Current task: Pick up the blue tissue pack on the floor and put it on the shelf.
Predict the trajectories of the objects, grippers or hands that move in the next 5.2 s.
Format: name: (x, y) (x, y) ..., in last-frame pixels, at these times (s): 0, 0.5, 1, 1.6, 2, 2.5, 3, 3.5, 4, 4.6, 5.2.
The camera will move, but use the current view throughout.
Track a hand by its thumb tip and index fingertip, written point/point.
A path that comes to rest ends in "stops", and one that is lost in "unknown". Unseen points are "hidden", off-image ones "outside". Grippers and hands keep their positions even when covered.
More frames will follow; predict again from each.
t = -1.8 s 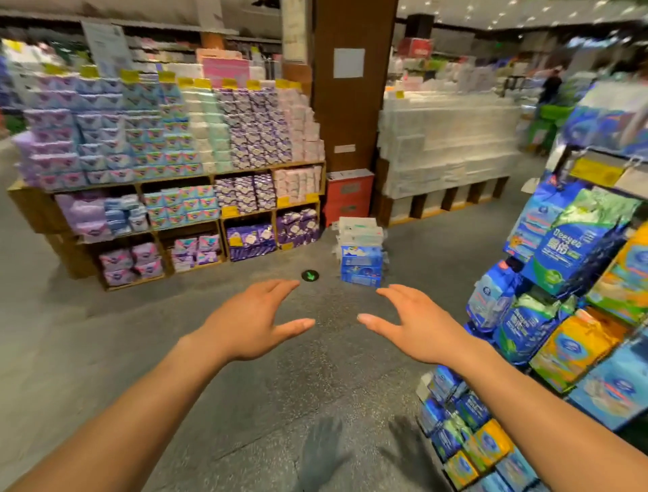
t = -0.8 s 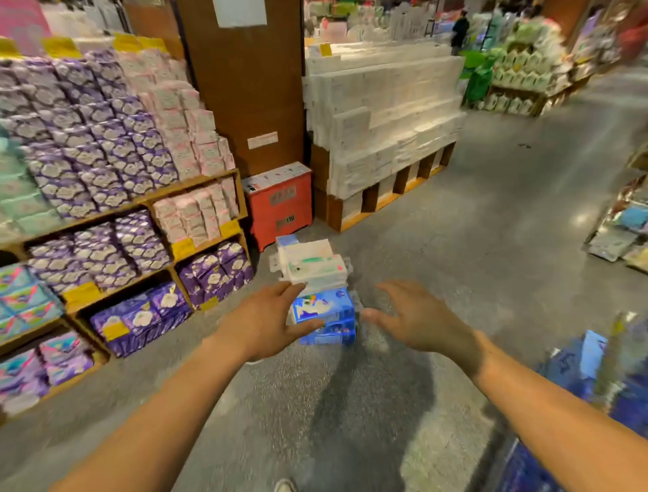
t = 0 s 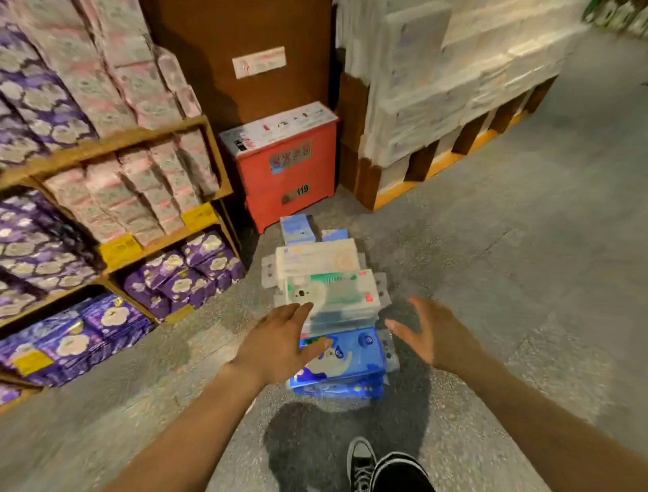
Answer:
blue tissue pack with cat picture: (342, 356) (334, 358) (334, 356) (249, 303) outside hidden hidden hidden hidden hidden hidden
left hand: (332, 339)/(312, 295) (311, 348)/(289, 329) (308, 356)/(290, 348) (167, 319)/(128, 303) outside unknown
right hand: (387, 321)/(409, 300) (348, 344)/(373, 334) (351, 352)/(358, 343) (282, 283)/(306, 264) (80, 251)/(140, 202) unknown

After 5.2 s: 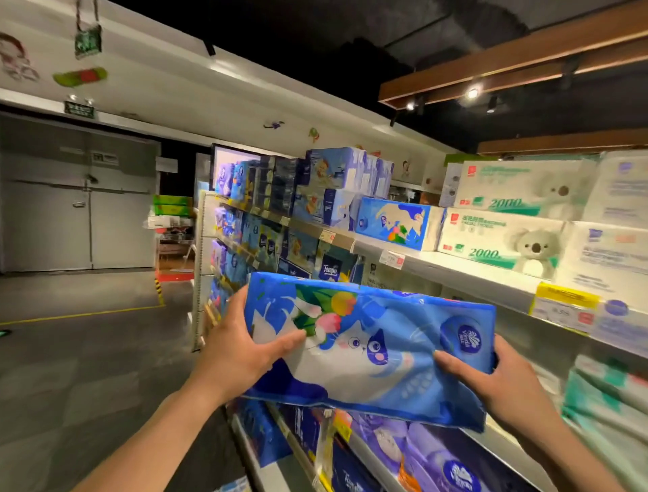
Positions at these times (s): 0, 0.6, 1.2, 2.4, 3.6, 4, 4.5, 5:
blue tissue pack with cat picture: (369, 348) (413, 244) (441, 175) (444, 188) (440, 184) (440, 184) hidden hidden
left hand: (303, 334)/(265, 282) (318, 210)/(317, 195) (374, 174)/(369, 166) (386, 193)/(376, 162) (383, 253)/(397, 214) (576, 411)/(634, 326) unknown
right hand: (437, 364)/(451, 349) (396, 227)/(419, 225) (423, 173)/(453, 169) (418, 179)/(440, 178) (388, 243)/(439, 234) outside unknown

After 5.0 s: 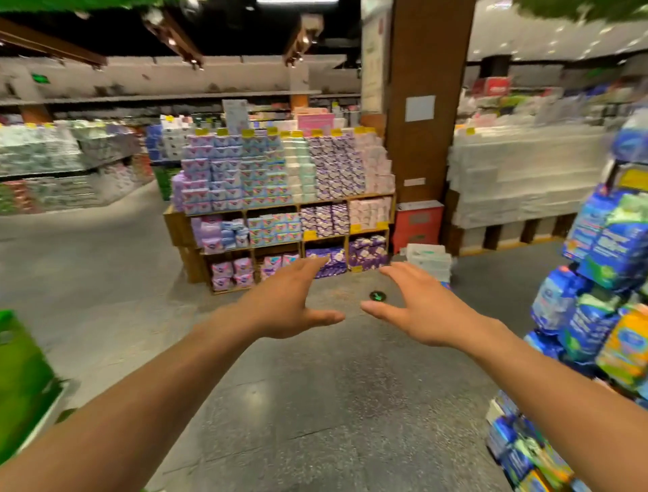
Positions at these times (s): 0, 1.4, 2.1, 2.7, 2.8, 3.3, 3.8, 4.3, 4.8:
blue Vinda tissue pack: hidden (429, 289) (429, 289) (429, 289) (429, 290) (428, 309) (424, 276) (405, 215) (344, 205)
left hand: (346, 315)/(328, 252) (427, 203)/(425, 196) (432, 206)/(428, 203) (427, 257)/(422, 255) (425, 265)/(420, 264) (418, 283)/(412, 286) (414, 248)/(407, 251) (400, 190)/(390, 194) (354, 179)/(342, 186)
right hand: (360, 303)/(377, 262) (440, 202)/(445, 202) (439, 203)/(448, 206) (439, 254)/(446, 256) (438, 264)/(446, 267) (438, 286)/(441, 288) (436, 250)/(440, 251) (419, 188)/(420, 190) (363, 178)/(362, 180)

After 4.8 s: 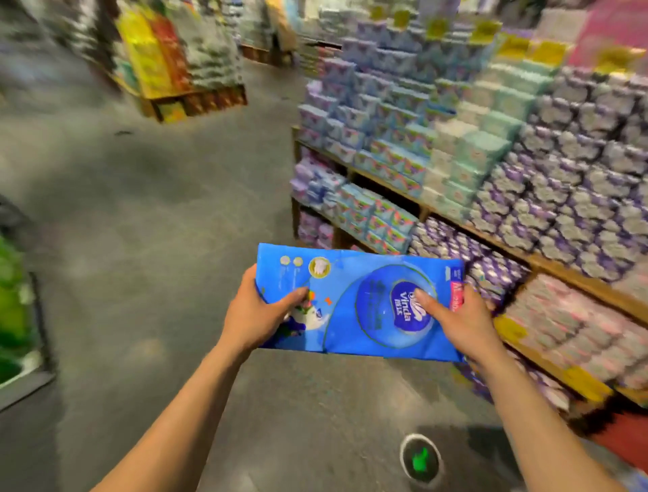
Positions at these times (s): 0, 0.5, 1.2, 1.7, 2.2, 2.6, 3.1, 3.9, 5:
blue Vinda tissue pack: (359, 302) (58, 237) outside hidden hidden hidden hidden hidden hidden
left hand: (305, 290)/(279, 274) outside unknown
right hand: (413, 298)/(428, 295) (95, 195)/(116, 193) outside unknown

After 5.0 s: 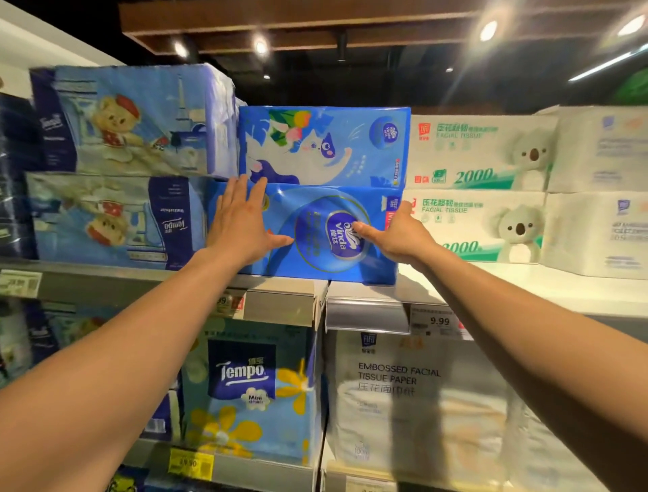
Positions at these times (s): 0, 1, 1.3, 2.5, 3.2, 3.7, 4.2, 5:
blue Vinda tissue pack: (309, 232) (320, 249) hidden hidden hidden hidden hidden hidden
left hand: (291, 235)/(257, 173) (612, 437)/(536, 284) unknown
right hand: (354, 222)/(397, 209) (604, 403)/(633, 319) unknown

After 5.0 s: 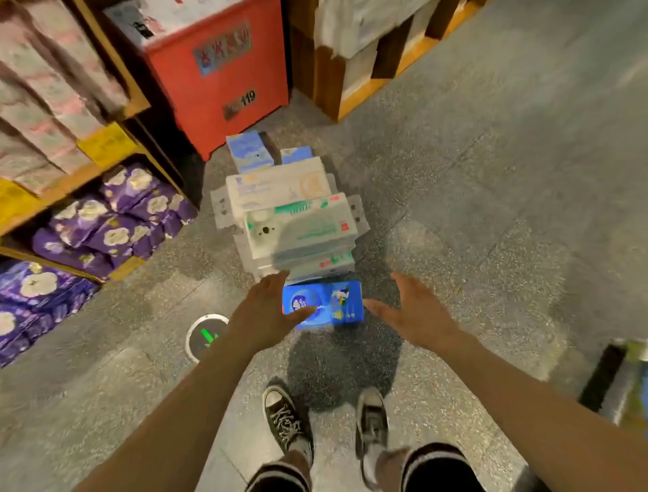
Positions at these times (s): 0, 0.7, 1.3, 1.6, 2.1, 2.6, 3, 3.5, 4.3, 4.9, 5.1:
blue Vinda tissue pack: (323, 303) (320, 305) (324, 307) (321, 292) (252, 248) hidden hidden hidden hidden hidden hidden
left hand: (314, 308)/(286, 269) (299, 307)/(277, 292) (296, 303)/(275, 296) (274, 295)/(256, 287) (85, 312)/(29, 312) unknown
right hand: (366, 303)/(394, 272) (341, 297)/(360, 291) (350, 298)/(356, 292) (358, 274)/(367, 265) (347, 170)/(345, 141) unknown

